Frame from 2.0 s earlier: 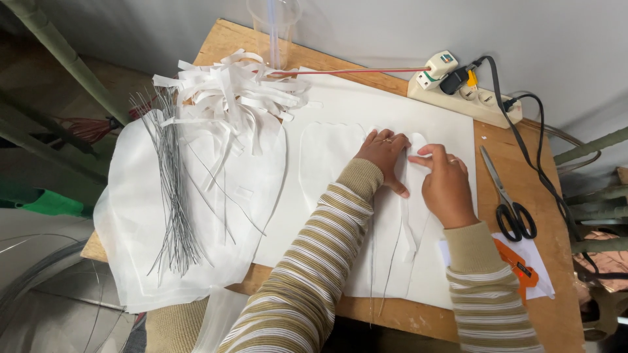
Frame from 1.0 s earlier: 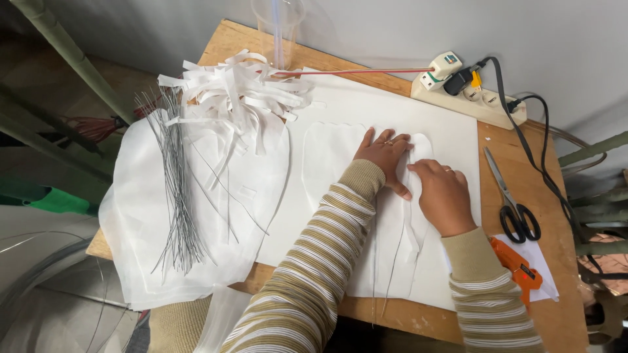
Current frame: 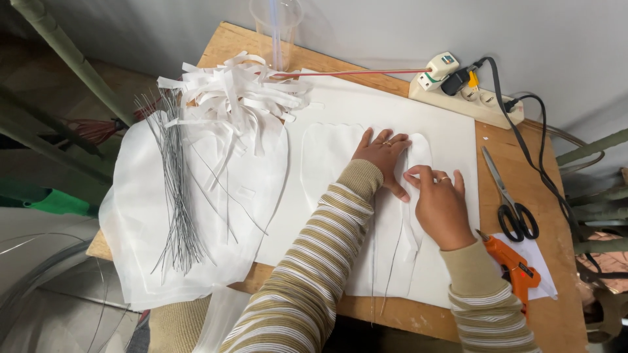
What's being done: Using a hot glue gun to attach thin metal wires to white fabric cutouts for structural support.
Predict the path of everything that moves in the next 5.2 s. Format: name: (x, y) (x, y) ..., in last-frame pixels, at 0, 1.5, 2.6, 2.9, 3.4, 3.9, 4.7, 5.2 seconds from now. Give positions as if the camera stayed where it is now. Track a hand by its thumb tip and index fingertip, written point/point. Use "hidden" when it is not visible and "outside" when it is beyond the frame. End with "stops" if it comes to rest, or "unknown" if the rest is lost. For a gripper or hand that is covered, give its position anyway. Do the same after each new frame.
orange hot glue gun: (516, 268) (516, 268) (516, 268) (516, 268) (515, 271) (524, 274) (516, 265) (473, 205)
white fabric strip: (406, 206) (406, 206) (406, 206) (406, 206) (406, 206) (409, 212) (407, 151) (398, 149)
left hand: (411, 205)/(409, 144) (419, 178)/(407, 153) (401, 151)/(405, 140) (402, 189)/(398, 179) (386, 185)/(406, 179) (406, 214)/(400, 214) (408, 133)/(412, 132) (400, 129)/(405, 128)
right hand: (432, 196)/(412, 175) (477, 201)/(455, 177) (449, 295)/(455, 276) (511, 313)/(515, 298) (504, 291)/(520, 299) (518, 294)/(521, 291) (507, 295)/(496, 269) (454, 232)/(450, 212)

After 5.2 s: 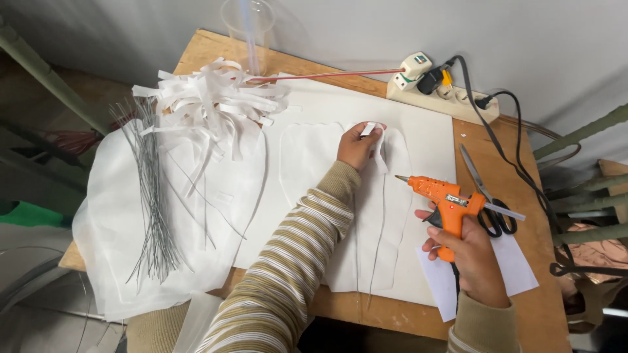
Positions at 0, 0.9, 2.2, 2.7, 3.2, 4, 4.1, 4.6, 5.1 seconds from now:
orange hot glue gun: (449, 201) (430, 196) (427, 196) stops
right hand: (431, 229)/(428, 209) (427, 202)/(418, 205) (422, 203)/(416, 207) (421, 202)/(415, 209) (419, 198)/(413, 211) (417, 199)/(411, 216) (417, 198)/(411, 214) (421, 204)/(416, 221) (418, 203)/(411, 222)

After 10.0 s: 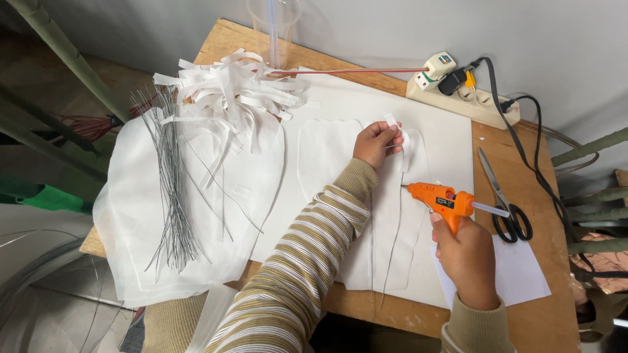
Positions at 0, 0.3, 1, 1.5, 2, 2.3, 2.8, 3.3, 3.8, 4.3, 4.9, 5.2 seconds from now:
orange hot glue gun: (444, 203) (444, 204) (467, 228) (524, 275) (520, 274) stops
white fabric strip: (404, 142) (404, 142) (405, 144) (413, 142) (427, 155) (426, 171) (409, 189) (402, 196) (403, 197) (400, 206) stops
left hand: (396, 127)/(400, 127) (396, 127)/(399, 126) (400, 128)/(399, 130) (413, 136)/(417, 133) (428, 164)/(429, 159) (428, 168)/(433, 160) (401, 169)/(404, 163) (399, 171)/(400, 165) (397, 172)/(400, 156) (398, 184)/(398, 161) (403, 207)/(400, 166) (403, 206)/(401, 164)
right hand: (437, 216)/(437, 235) (438, 217)/(437, 237) (461, 237)/(449, 240) (517, 277)/(514, 293) (474, 231)/(481, 217) (409, 185)/(413, 179) (408, 207)/(407, 201) (397, 217)/(401, 214) (400, 221)/(402, 215) (405, 238)/(396, 224) (423, 197)/(408, 183) (417, 199)/(402, 184)

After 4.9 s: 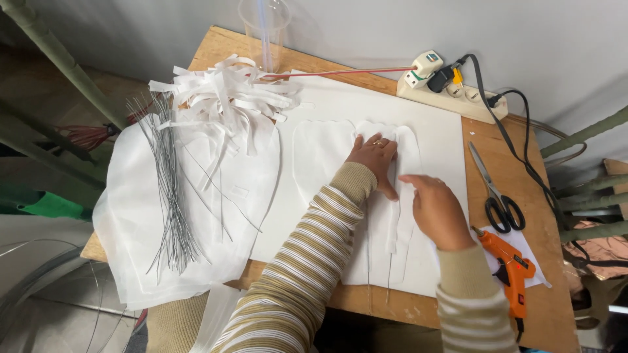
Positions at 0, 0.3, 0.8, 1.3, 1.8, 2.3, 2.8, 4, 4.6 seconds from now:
left hand: (397, 202)/(393, 163) (398, 202)/(394, 161) (397, 207)/(394, 161) (397, 208)/(394, 161) (397, 210)/(393, 162) (398, 210)/(393, 161) (397, 212)/(393, 162) (398, 212)/(393, 161) (390, 180)/(393, 159)
right hand: (416, 192)/(401, 179) (411, 194)/(396, 180) (415, 209)/(394, 191) (422, 199)/(408, 160) (422, 212)/(406, 177) (418, 196)/(403, 166) (413, 212)/(399, 189) (425, 199)/(408, 167) (413, 226)/(401, 192)

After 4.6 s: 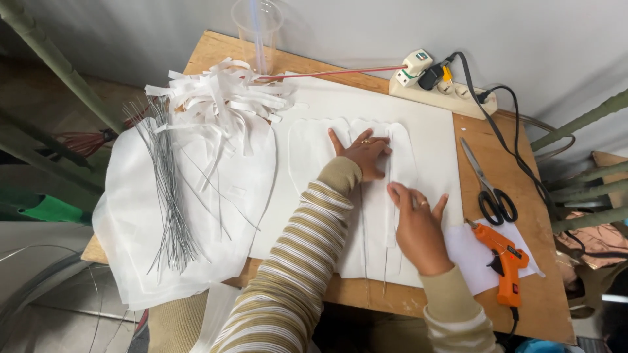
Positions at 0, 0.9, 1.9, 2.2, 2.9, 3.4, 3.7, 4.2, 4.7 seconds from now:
left hand: (385, 176)/(388, 155) (391, 197)/(388, 152) (394, 189)/(388, 161) (394, 189)/(388, 162) (398, 200)/(389, 155) (393, 212)/(390, 154) (380, 191)/(395, 185) (387, 193)/(395, 200) (386, 174)/(402, 178)
right hand: (408, 220)/(396, 187) (399, 268)/(386, 238) (396, 266)/(381, 250) (396, 267)/(383, 255) (394, 267)/(382, 257) (426, 286)/(421, 274) (514, 286)/(516, 275) (498, 263)/(513, 273) (512, 278)/(510, 279)

